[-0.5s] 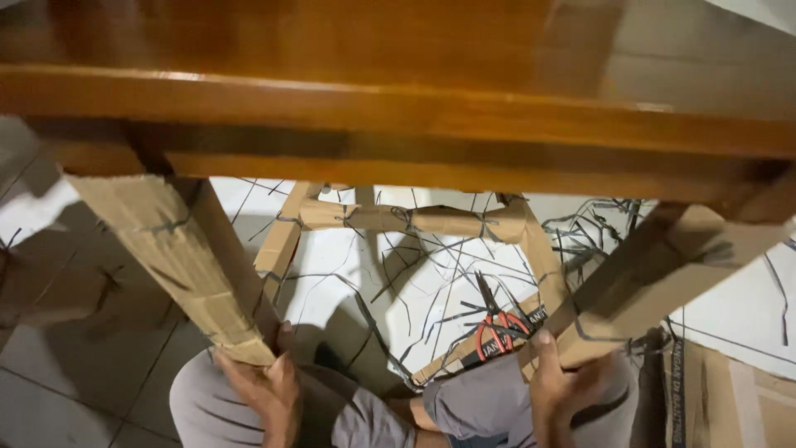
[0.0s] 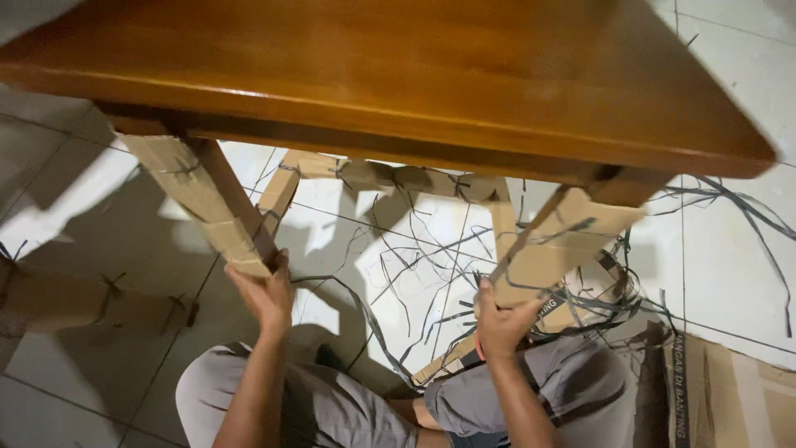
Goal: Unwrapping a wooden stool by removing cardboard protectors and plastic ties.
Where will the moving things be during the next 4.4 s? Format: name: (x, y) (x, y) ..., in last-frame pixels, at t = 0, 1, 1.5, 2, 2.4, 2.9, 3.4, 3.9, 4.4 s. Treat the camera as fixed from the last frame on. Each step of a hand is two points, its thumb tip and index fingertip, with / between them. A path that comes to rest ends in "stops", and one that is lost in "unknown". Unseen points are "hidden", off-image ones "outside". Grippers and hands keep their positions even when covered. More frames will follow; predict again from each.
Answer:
wooden stool with cardboard-wrapped legs: (386, 87) (376, 100) (371, 97) stops
flat cardboard sheet with black tape and green label: (740, 398) (740, 398) (740, 398) (740, 398) (740, 398) (740, 398) (740, 398) (738, 388) (721, 447)
left hand: (282, 256)/(238, 255) (288, 264)/(259, 266) (400, 328)/(406, 324) (463, 348)/(467, 348) (494, 354)/(502, 355) (619, 412)/(630, 418) outside outside outside
right hand: (479, 283)/(524, 280) (459, 299)/(492, 287) (468, 309)/(489, 306) (481, 314)/(498, 305) (513, 335)/(511, 318) (662, 411)/(654, 386) outside outside outside

